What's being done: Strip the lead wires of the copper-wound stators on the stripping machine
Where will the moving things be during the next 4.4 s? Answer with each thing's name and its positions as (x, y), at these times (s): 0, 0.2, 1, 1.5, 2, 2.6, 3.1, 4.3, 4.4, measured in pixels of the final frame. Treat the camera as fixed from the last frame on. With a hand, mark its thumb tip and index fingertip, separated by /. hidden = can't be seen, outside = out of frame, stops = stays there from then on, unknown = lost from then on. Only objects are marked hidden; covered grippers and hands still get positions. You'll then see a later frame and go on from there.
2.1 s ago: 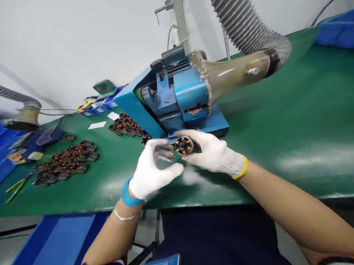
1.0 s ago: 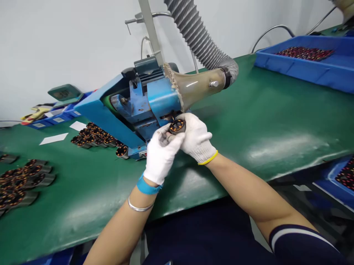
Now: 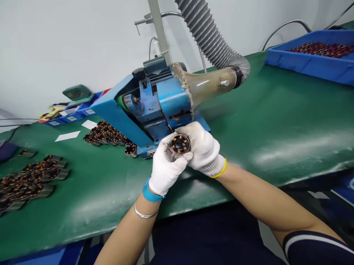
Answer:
copper-wound stator: (180, 144) (171, 146) (165, 147) (164, 147) (166, 149) (166, 152) (164, 153) stops
left hand: (193, 152)/(176, 135) (184, 152)/(169, 136) (173, 154)/(161, 136) (172, 152)/(160, 138) (173, 154)/(162, 140) (171, 156)/(164, 144) (171, 156)/(163, 144) (173, 152)/(159, 144) (174, 152)/(160, 142)
right hand: (173, 151)/(173, 134) (172, 153)/(172, 124) (170, 154)/(169, 130) (174, 153)/(171, 131) (175, 155)/(171, 133) (176, 160)/(165, 138) (176, 154)/(167, 139) (185, 139)/(180, 137) (177, 146)/(173, 145)

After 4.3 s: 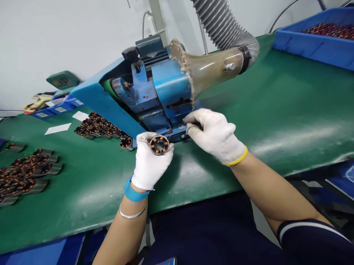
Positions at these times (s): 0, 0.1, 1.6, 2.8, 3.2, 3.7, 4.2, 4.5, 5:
copper-wound stator: (159, 146) (161, 144) (170, 117) (160, 142) (158, 139) (165, 140) (169, 119) (170, 117) (172, 118)
left hand: (172, 145)/(157, 136) (172, 145)/(157, 135) (191, 121)/(179, 108) (174, 142)/(160, 127) (171, 139)/(155, 127) (180, 139)/(164, 130) (179, 121)/(168, 114) (183, 121)/(170, 109) (182, 123)/(171, 109)
right hand: (184, 131)/(179, 129) (176, 138)/(172, 137) (180, 115)/(176, 106) (169, 144)/(164, 129) (180, 125)/(177, 120) (180, 126)/(178, 116) (168, 124)/(172, 110) (170, 118)/(175, 108) (171, 120)/(174, 109)

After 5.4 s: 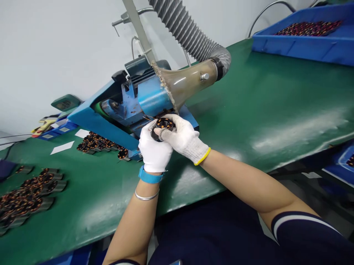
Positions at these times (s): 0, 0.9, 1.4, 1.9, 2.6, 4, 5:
copper-wound stator: (165, 124) (63, 167) stops
copper-wound stator: (123, 154) (123, 154) (118, 159) (150, 155) (171, 122) (163, 140) (153, 149)
left hand: (168, 130)/(157, 121) (110, 184)/(76, 191) (130, 156)/(122, 155) (161, 165)/(132, 137) (178, 140)/(170, 130) (173, 154)/(162, 130) (168, 152)/(154, 134)
right hand: (155, 129)/(159, 119) (147, 175)/(146, 154) (153, 178)/(150, 163) (154, 167)/(145, 144) (164, 131)/(169, 115) (160, 150)/(159, 127) (167, 134)/(160, 132)

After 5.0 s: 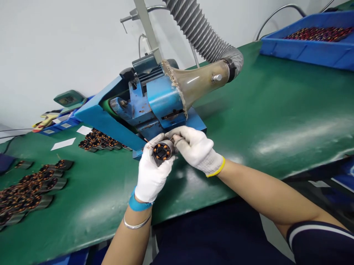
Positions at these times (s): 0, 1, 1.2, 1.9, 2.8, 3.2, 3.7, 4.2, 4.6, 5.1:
copper-wound stator: (163, 152) (161, 153) (160, 151) (169, 153) (171, 128) (171, 126) (168, 144) (159, 142) (164, 143) (171, 144)
left hand: (177, 155)/(162, 136) (174, 152)/(157, 139) (172, 150)/(155, 140) (180, 154)/(163, 143) (179, 130)/(169, 123) (180, 128)/(171, 121) (182, 142)/(164, 133) (175, 144)/(156, 134) (176, 145)/(160, 135) (182, 147)/(163, 137)
right hand: (176, 136)/(168, 134) (182, 123)/(184, 128) (172, 137)/(173, 137) (183, 122)/(185, 126) (171, 125)/(168, 122) (173, 123)/(168, 122) (169, 145)/(166, 132) (158, 162)/(157, 137) (172, 137)/(171, 131) (181, 125)/(181, 126)

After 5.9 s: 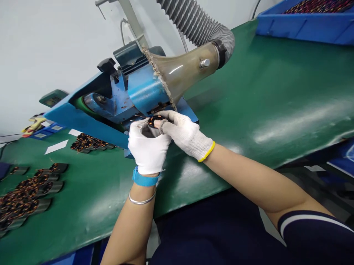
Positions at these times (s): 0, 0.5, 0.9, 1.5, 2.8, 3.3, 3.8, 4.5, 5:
copper-wound stator: (155, 124) (156, 125) (154, 141) (48, 196) stops
copper-wound stator: hidden hidden hidden hidden (153, 165) (157, 133) (159, 119) (161, 117) (141, 145)
left hand: (164, 128)/(151, 121) (169, 125)/(154, 120) (169, 139)/(151, 131) (99, 188)/(62, 203) (163, 164)/(148, 153) (168, 137)/(151, 125) (171, 125)/(156, 113) (173, 125)/(157, 115) (147, 151)/(145, 130)
right hand: (154, 122)/(153, 117) (159, 119)/(156, 114) (154, 143)/(154, 127) (146, 173)/(142, 156) (160, 137)/(159, 141) (153, 135)/(155, 125) (162, 115)/(159, 118) (162, 118)/(162, 116) (149, 168)/(148, 133)

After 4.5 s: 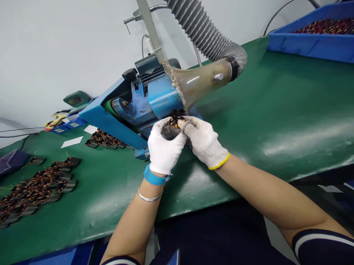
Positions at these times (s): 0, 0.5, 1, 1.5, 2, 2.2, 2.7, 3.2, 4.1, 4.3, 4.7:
copper-wound stator: (175, 122) (155, 147) (165, 147) (162, 146) (166, 148) (163, 149) (163, 156) (159, 156) (160, 150) (161, 152) (168, 159)
left hand: (186, 130)/(171, 120) (160, 153)/(158, 134) (176, 160)/(168, 134) (173, 153)/(166, 139) (178, 156)/(169, 141) (177, 155)/(163, 139) (172, 157)/(162, 145) (174, 158)/(159, 146) (176, 154)/(162, 138) (172, 156)/(161, 139) (170, 166)/(167, 149)
right hand: (177, 123)/(175, 122) (160, 169)/(161, 137) (169, 149)/(163, 141) (173, 154)/(158, 140) (185, 133)/(174, 116) (177, 146)/(168, 129) (173, 148)/(174, 150) (181, 126)/(184, 136) (178, 132)/(177, 130) (170, 150)/(174, 152) (171, 150)/(177, 150)

